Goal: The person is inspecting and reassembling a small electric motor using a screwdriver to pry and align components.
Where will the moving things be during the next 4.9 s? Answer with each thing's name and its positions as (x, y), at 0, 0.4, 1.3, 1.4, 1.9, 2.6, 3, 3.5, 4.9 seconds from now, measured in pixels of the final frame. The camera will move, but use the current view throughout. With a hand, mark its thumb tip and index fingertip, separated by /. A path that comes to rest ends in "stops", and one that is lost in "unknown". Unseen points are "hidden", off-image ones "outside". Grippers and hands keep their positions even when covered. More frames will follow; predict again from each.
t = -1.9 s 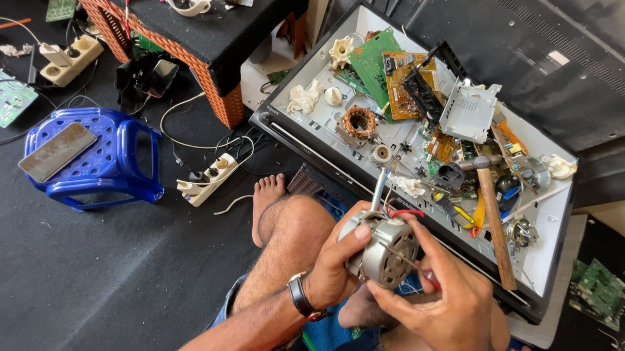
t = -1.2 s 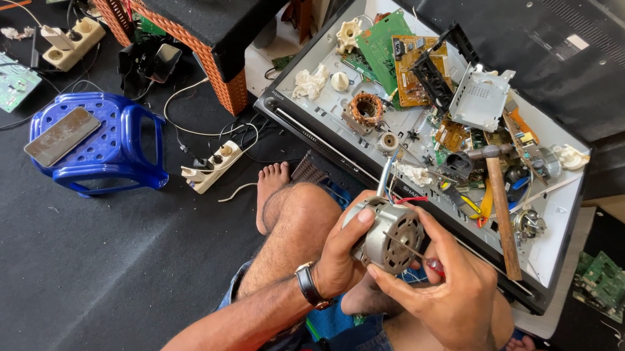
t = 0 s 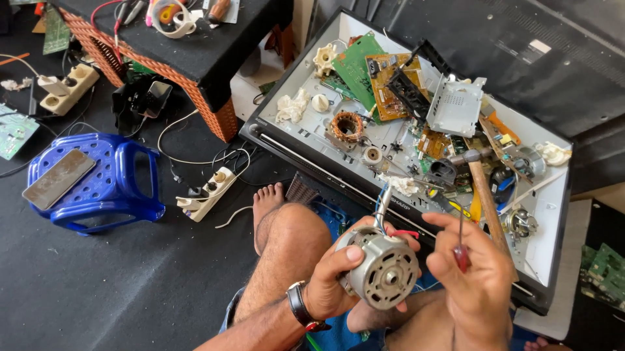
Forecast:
motor body with copper windings: (365, 255) (377, 269) (370, 275) (373, 272) (370, 275) (373, 286) (374, 282) (355, 223) (348, 222)
dull gray motor end cover: (386, 274) (397, 295) (367, 301) (369, 299) (380, 311) (386, 320) (389, 314) (362, 227) (349, 226)
red-handled screwdriver: (460, 250) (454, 228) (444, 254) (442, 261) (438, 271) (422, 274) (421, 273) (438, 254) (423, 275)
left hand: (360, 250)/(390, 232) (374, 266)/(406, 254) (347, 277)/(419, 266) (350, 278)/(414, 283) (363, 279)/(398, 270) (372, 289)/(407, 282) (378, 289)/(411, 275) (334, 205)/(389, 212) (319, 205)/(378, 206)
right hand: (432, 254)/(430, 242) (431, 227)/(429, 206) (429, 286)/(417, 243) (425, 289)/(408, 249) (408, 281)/(404, 258) (398, 274)/(397, 269) (397, 273)/(397, 271) (424, 262)/(425, 235) (404, 272)/(396, 261)

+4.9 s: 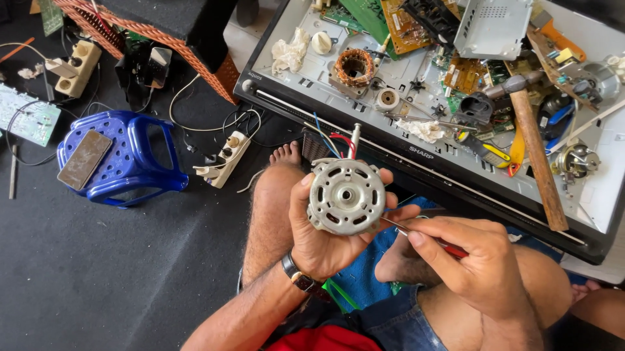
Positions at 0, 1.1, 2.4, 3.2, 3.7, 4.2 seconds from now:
motor body with copper windings: (344, 191) (354, 200) (348, 203) (358, 204) (354, 204) (363, 207)
dull gray motor end cover: (346, 196) (381, 209) (377, 212) (376, 216) (378, 210) (421, 203)
red-handled screwdriver: (437, 243) (433, 224) (424, 229) (421, 226) (416, 223) (443, 225)
left hand: (309, 174)/(378, 169) (327, 179)/(385, 176) (328, 184)/(371, 172) (334, 187)/(373, 182) (340, 185)/(373, 178) (334, 173)/(385, 179)
right hand: (415, 241)/(406, 228) (370, 257)/(396, 177) (356, 251)/(400, 190) (361, 255)/(396, 188) (360, 250)/(395, 175) (413, 247)/(428, 163)

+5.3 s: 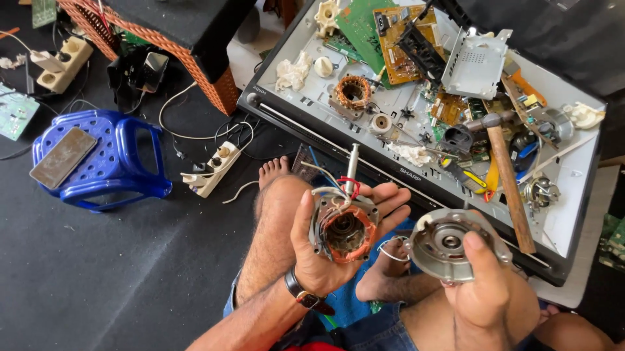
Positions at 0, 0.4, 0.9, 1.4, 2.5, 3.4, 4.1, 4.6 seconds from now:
motor body with copper windings: (343, 227) (343, 226) (346, 222) (350, 220) (353, 219) (344, 219) (343, 224) (340, 226)
dull gray motor end cover: (453, 245) (447, 245) (443, 232) (449, 228) (435, 227) (372, 225) (372, 232) (371, 232)
left hand: (305, 191)/(367, 190) (301, 192)/(366, 188) (308, 187)/(366, 183) (315, 186)/(368, 185) (318, 188)/(371, 185) (328, 196)/(364, 192) stops
right hand: (475, 243)/(458, 215) (457, 241)/(439, 221) (514, 253)/(435, 202) (503, 258)/(444, 195) (431, 272)/(452, 194) (354, 259)/(396, 199) (354, 267)/(396, 208) (353, 264)/(401, 214)

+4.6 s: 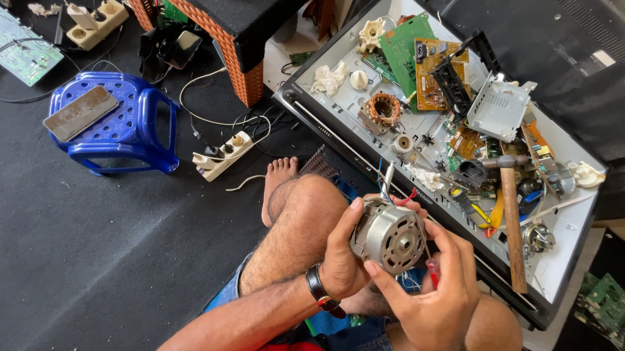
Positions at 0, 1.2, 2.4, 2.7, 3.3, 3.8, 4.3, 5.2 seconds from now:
motor body with copper windings: (365, 228) (368, 231) (370, 224) (371, 224) (373, 226) (388, 241) (393, 250) (396, 237)
dull gray motor end cover: (394, 239) (396, 241) (394, 234) (395, 235) (400, 236) (405, 258) (411, 266) (416, 248)
red-handled screwdriver: (433, 267) (431, 264) (435, 259) (437, 261) (439, 256) (471, 231) (445, 223) (450, 255)
left hand: (359, 202)/(390, 201) (361, 208)/(389, 204) (358, 199)/(392, 203) (358, 200)/(394, 207) (369, 200)/(398, 209) (378, 203)/(426, 228) (393, 226)/(420, 235) (391, 212)/(419, 225)
right hand: (372, 267)/(426, 226) (364, 268)/(421, 216) (374, 267)/(419, 214) (378, 270)/(418, 212) (385, 272)/(421, 211) (439, 225)/(435, 197) (424, 227)/(417, 236) (399, 297)/(429, 232)

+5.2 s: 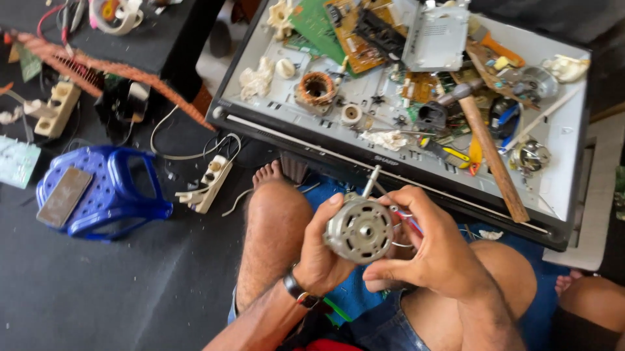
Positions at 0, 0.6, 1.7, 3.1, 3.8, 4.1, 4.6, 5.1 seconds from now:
motor body with copper windings: (350, 222) (344, 238) (348, 241) (365, 240) (355, 233) (356, 200) (344, 167) (344, 177)
dull gray motor end cover: (362, 231) (396, 219) (398, 220) (393, 206) (535, 142) stops
bright silver motor end cover: (538, 84) (538, 84) (538, 84) (538, 84) (538, 84) (538, 84) (535, 85) (616, 36)
red-handled screwdriver: (410, 220) (405, 221) (402, 224) (440, 219) (520, 207) (554, 178) (614, 128) outside
left hand: (336, 200)/(370, 201) (339, 205)/(372, 208) (343, 207)/(370, 212) (352, 215)/(387, 217) (337, 208)/(374, 206) (337, 169)/(383, 169) (319, 141)/(367, 131) (320, 149)/(370, 142)
right hand: (372, 280)/(384, 204) (371, 269)/(387, 203) (366, 270)/(381, 205) (426, 232)/(397, 202) (525, 182)/(508, 164) (612, 130)/(604, 121) (553, 97)/(550, 93) outside

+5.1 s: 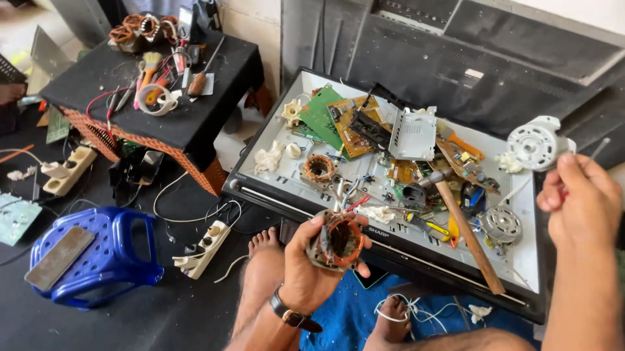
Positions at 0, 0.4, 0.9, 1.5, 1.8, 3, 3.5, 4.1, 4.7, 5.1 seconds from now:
motor body with copper windings: (336, 241) (337, 247) (330, 246) (336, 245) (329, 245) (325, 247) (326, 248) (323, 250) (322, 250) (317, 238)
bright silver motor end cover: (535, 145) (376, 223) (360, 239) (370, 237) (380, 240) (352, 239) (350, 239) (351, 245) (347, 264) (316, 243)
red-handled screwdriver: (578, 175) (508, 205) (397, 251) (417, 265) (424, 264) (384, 256) (380, 254) (379, 258) (372, 277) (430, 255)
left hand: (317, 216)/(357, 213) (322, 218)/(359, 212) (320, 224)/(341, 213) (320, 225)/(341, 215) (314, 227)/(334, 213) (314, 226)/(335, 216) (315, 227)/(336, 218) (312, 230)/(334, 222) (318, 246)/(347, 223) (290, 217)/(335, 214)
right hand: (569, 156)/(562, 156) (406, 211)/(400, 220) (360, 264)/(361, 205) (369, 275)/(390, 216) (375, 272)/(398, 209) (341, 258)/(356, 217) (337, 256)/(359, 218) (333, 266)/(358, 223) (317, 292)/(364, 234) (386, 247)/(399, 214)

